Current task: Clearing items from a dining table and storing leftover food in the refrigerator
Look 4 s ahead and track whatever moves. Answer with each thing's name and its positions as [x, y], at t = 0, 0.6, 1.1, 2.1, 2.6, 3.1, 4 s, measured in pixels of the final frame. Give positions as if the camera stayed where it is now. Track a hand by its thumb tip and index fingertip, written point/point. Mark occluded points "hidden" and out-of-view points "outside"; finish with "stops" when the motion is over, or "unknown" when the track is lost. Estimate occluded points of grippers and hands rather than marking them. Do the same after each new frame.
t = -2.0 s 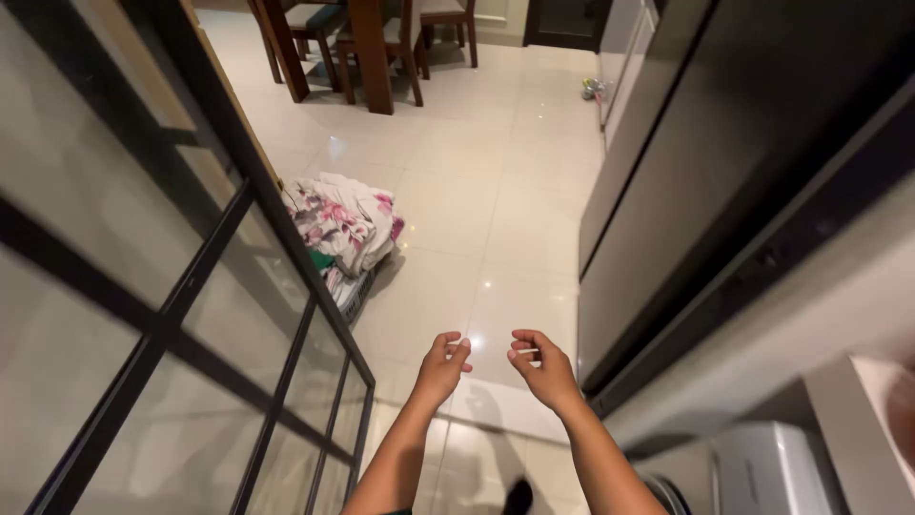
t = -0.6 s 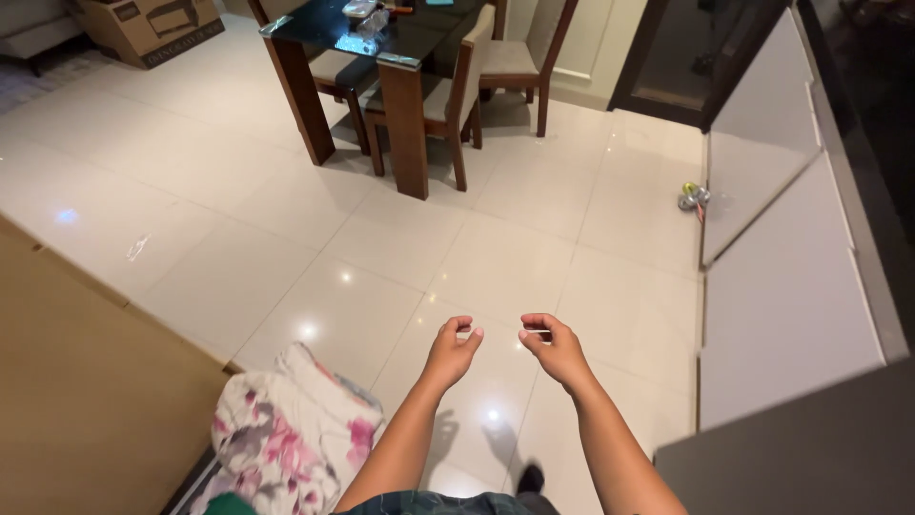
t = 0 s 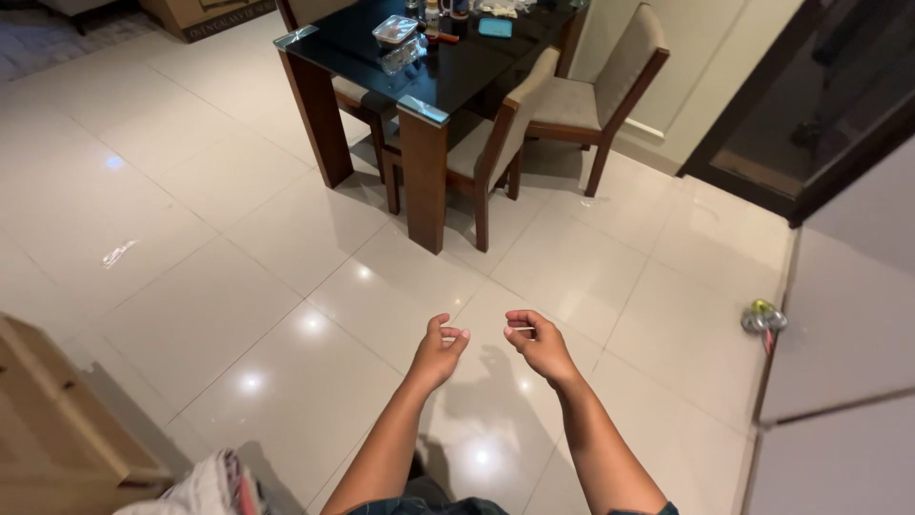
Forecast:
wooden chair with beige upholstery: [586, 103] [586, 103] [586, 103] [585, 109] [586, 105] [573, 89] [558, 62]
left hand: [465, 334]/[445, 320] [494, 155]/[476, 154] [556, 93]/[547, 100] [658, 56]/[644, 59] [669, 48]/[644, 39] [621, 52]/[614, 44] [558, 40]/[547, 37]
right hand: [506, 334]/[509, 318] [519, 156]/[522, 148] [582, 99]/[584, 93] [656, 29]/[654, 26] [663, 34]/[643, 33] [637, 42]/[618, 36] [584, 29]/[564, 24]

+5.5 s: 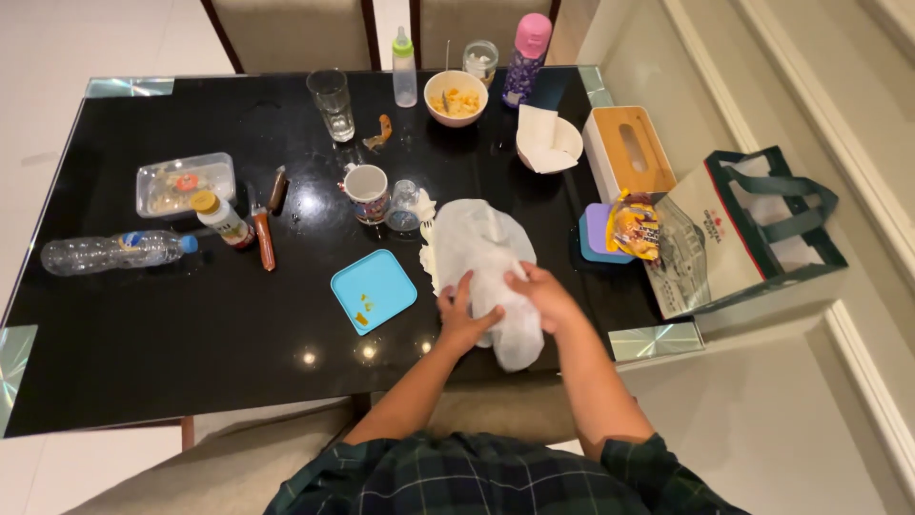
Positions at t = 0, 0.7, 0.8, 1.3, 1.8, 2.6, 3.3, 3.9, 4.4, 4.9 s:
white plastic bag: [488, 279] [499, 295] [500, 293] [473, 323] [477, 321] [441, 332] [407, 371] [412, 367] [343, 378] [336, 362]
plastic fork with crumpled tissue: [427, 252] [427, 252] [427, 252] [427, 252] [427, 252] [427, 252] [439, 254] [390, 340] [339, 357] [339, 357]
left hand: [506, 309]/[470, 275] [455, 288]/[447, 279] [442, 289]/[436, 284] [465, 289]/[451, 292] [450, 326]/[429, 302] [382, 325]/[375, 312] [324, 341]/[330, 340] [328, 316]/[334, 318] [234, 367]/[247, 367] [226, 338]/[234, 332]
right hand: [501, 275]/[500, 266] [550, 253]/[549, 231] [563, 242]/[558, 221] [483, 291]/[498, 254] [504, 282]/[498, 269] [470, 331]/[455, 325] [439, 270]/[445, 258] [409, 344]/[383, 336] [388, 257]/[385, 251] [417, 232]/[409, 206]

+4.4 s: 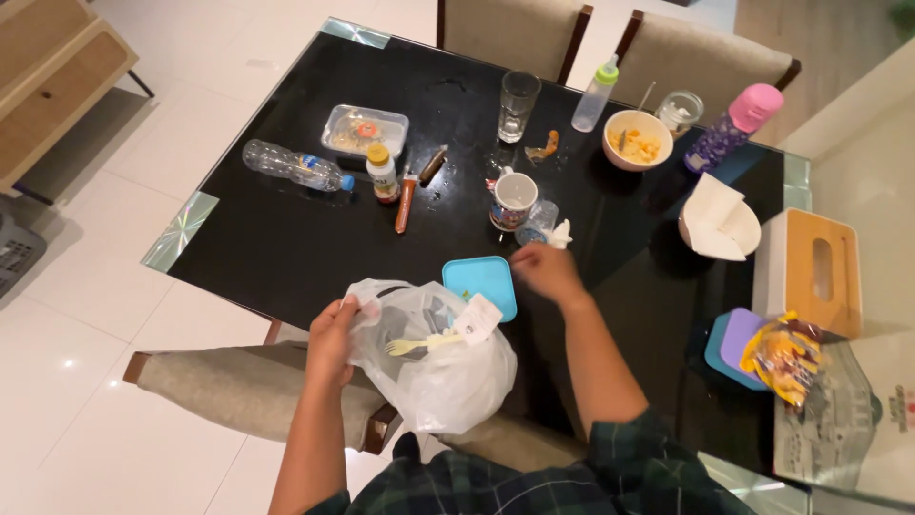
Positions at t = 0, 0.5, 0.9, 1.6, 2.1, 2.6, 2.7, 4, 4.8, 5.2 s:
white plastic bag: [433, 358] [433, 344] [433, 331] [395, 300] [395, 301] [402, 305] [399, 302] [389, 294] stops
clear plastic cup with tissue: [540, 225] [542, 239] [455, 272] [394, 284] stops
orange and brown wrapped sticks: [410, 193] [410, 193] [410, 193] [410, 193] [415, 199] [441, 158] [440, 159] [317, 200] [352, 230] [431, 272]
clear plastic container of noodles: [365, 132] [365, 132] [365, 132] [365, 132] [365, 132] [365, 132] [365, 132] [373, 137] [464, 144] [549, 267]
left hand: [351, 302]/[360, 307] [357, 275]/[364, 273] [386, 239]/[389, 233] [310, 243]/[317, 236] [323, 241]/[331, 236] [328, 245]/[336, 242] [329, 242]/[336, 240] [314, 181]/[328, 186] [368, 213]/[366, 218] [449, 250]/[447, 254]
right hand: [513, 265]/[513, 258] [545, 252]/[549, 224] [459, 288]/[459, 247] [377, 234]/[372, 230] [403, 211]/[420, 193] [424, 166]/[451, 163] [428, 169]/[450, 165] [405, 133]/[417, 147] [487, 162]/[491, 172] [579, 282]/[579, 292]

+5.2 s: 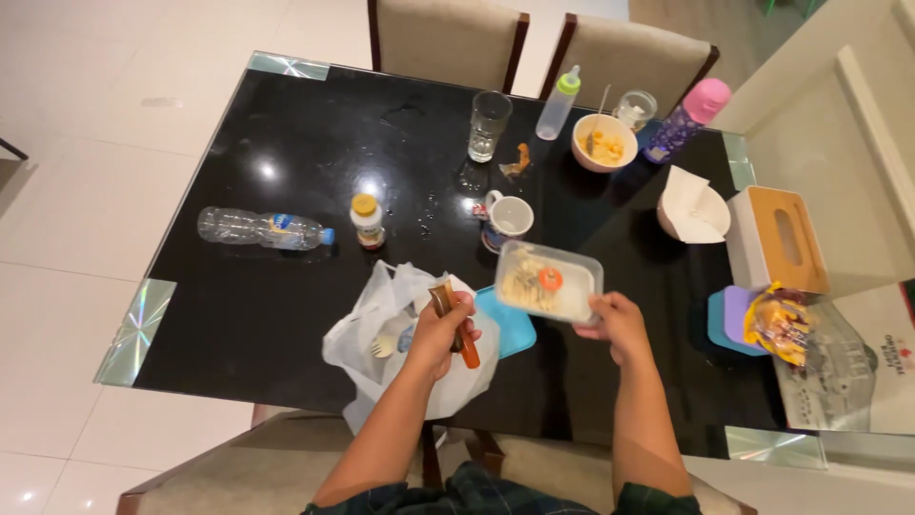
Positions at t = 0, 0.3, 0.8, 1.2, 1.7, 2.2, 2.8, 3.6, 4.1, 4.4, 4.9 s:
orange and brown wrapped sticks: [456, 323] [537, 340] [568, 332] [570, 310] [576, 318] [583, 338] [583, 344] [590, 352] [589, 352] [585, 350] [592, 354]
clear plastic container of noodles: [549, 282] [621, 315] [619, 355] stops
bowl of yellow food: [603, 143] [603, 143] [603, 143] [607, 143] [607, 177] [645, 302] [633, 326] [638, 326] [635, 324] [636, 325] [654, 323]
metal spoon: [596, 120] [596, 120] [596, 120] [596, 120] [597, 155] [623, 276] [623, 300] [695, 315] [659, 328] [665, 336] [671, 340]
left hand: [471, 298]/[467, 300] [549, 320]/[543, 318] [580, 322]/[565, 318] [585, 313]/[572, 305] [594, 319]/[581, 311] [606, 339]/[586, 322] [597, 323]/[589, 325] [612, 334]/[596, 336] [609, 331]/[594, 339] [609, 332]/[586, 331] [611, 330]/[592, 340]
right hand: [593, 297]/[594, 306] [644, 348]/[643, 353] [647, 295]/[657, 311] [615, 166]/[619, 173] [625, 197]/[623, 200] [672, 333]/[664, 323] [643, 295]/[658, 272] [711, 326]/[700, 315] [676, 343]/[665, 333] [679, 357]/[676, 341] [715, 328]/[709, 315]

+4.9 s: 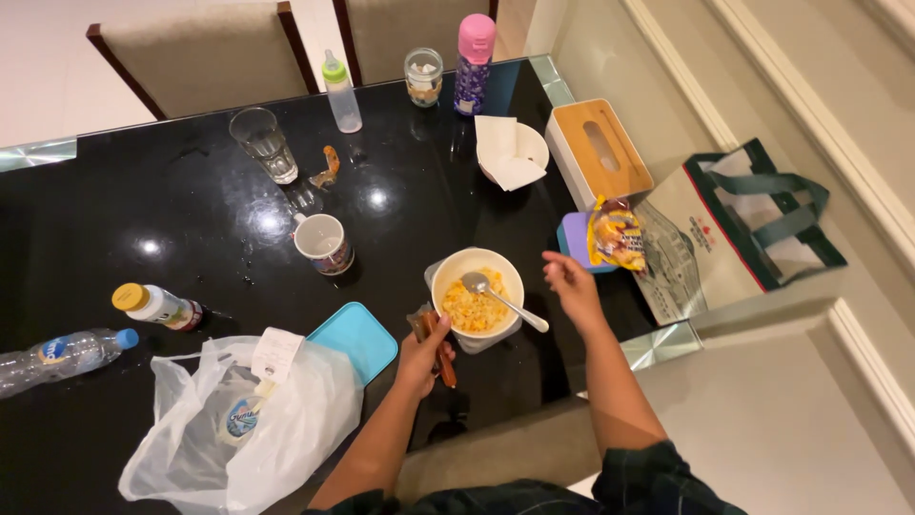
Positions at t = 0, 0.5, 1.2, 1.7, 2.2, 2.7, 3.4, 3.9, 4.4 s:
orange and brown wrapped sticks: [433, 346] [446, 333] [414, 330] [369, 407] [372, 418] [364, 424] [419, 379] [513, 384] [499, 350]
white bowl with paper napkin: [510, 153] [517, 158] [493, 174] [420, 347] [431, 357] stops
left hand: [448, 313]/[443, 325] [459, 305]/[454, 307] [420, 301]/[418, 298] [365, 367]/[373, 370] [382, 395]/[384, 387] [375, 400]/[379, 400] [398, 332]/[421, 354] [487, 355]/[503, 357] [498, 364]/[473, 344]
right hand: [552, 266]/[545, 254] [545, 163]/[548, 172] [533, 180]/[525, 171] [461, 358]/[462, 341] [463, 373]/[466, 356] [460, 371]/[476, 365] [472, 388]/[470, 361] [510, 408]/[507, 371] [524, 351]/[523, 335]

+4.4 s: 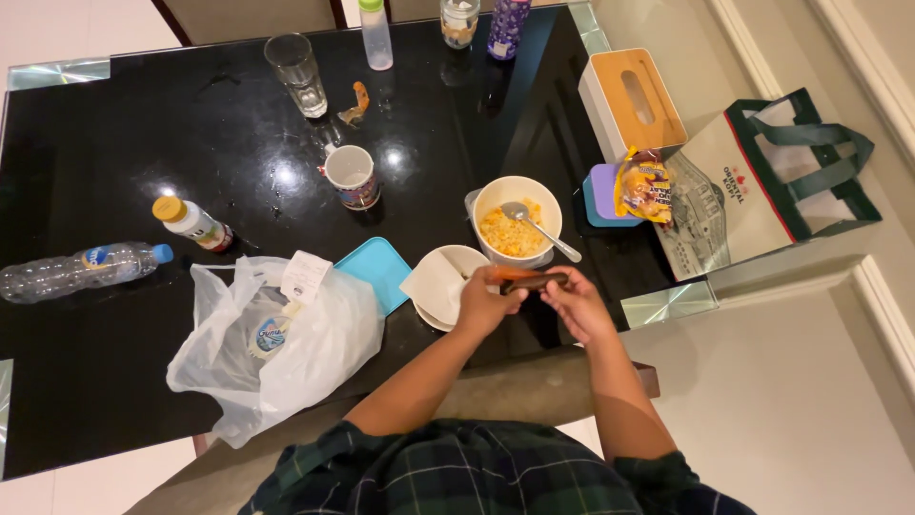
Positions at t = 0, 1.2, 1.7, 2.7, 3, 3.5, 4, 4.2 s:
orange and brown wrapped sticks: [525, 280] [514, 255] [520, 252] [567, 147] stops
clear plastic container of noodles: [500, 263] [507, 258] [515, 254] [564, 153] stops
bowl of yellow food: [516, 219] [508, 207] [512, 205] [570, 101] stops
metal spoon: [538, 229] [538, 229] [532, 217] [586, 114] stops
yellow snack bag: [643, 186] [643, 186] [643, 186] [643, 186] [643, 186] [636, 180] [565, 228] [562, 231]
left hand: [525, 290]/[500, 274] [472, 213]/[470, 222] [472, 182]/[476, 213] [547, 91]/[537, 116] [549, 95]/[534, 116] [535, 195]/[532, 211] [580, 219]/[560, 222] [569, 218]/[557, 217]
right hand: [549, 283]/[549, 270] [524, 259]/[528, 242] [516, 261]/[551, 236] [557, 162]/[580, 160] [557, 178]/[574, 174] [611, 187]/[651, 159] [562, 254]/[583, 215] [566, 238]/[585, 215]

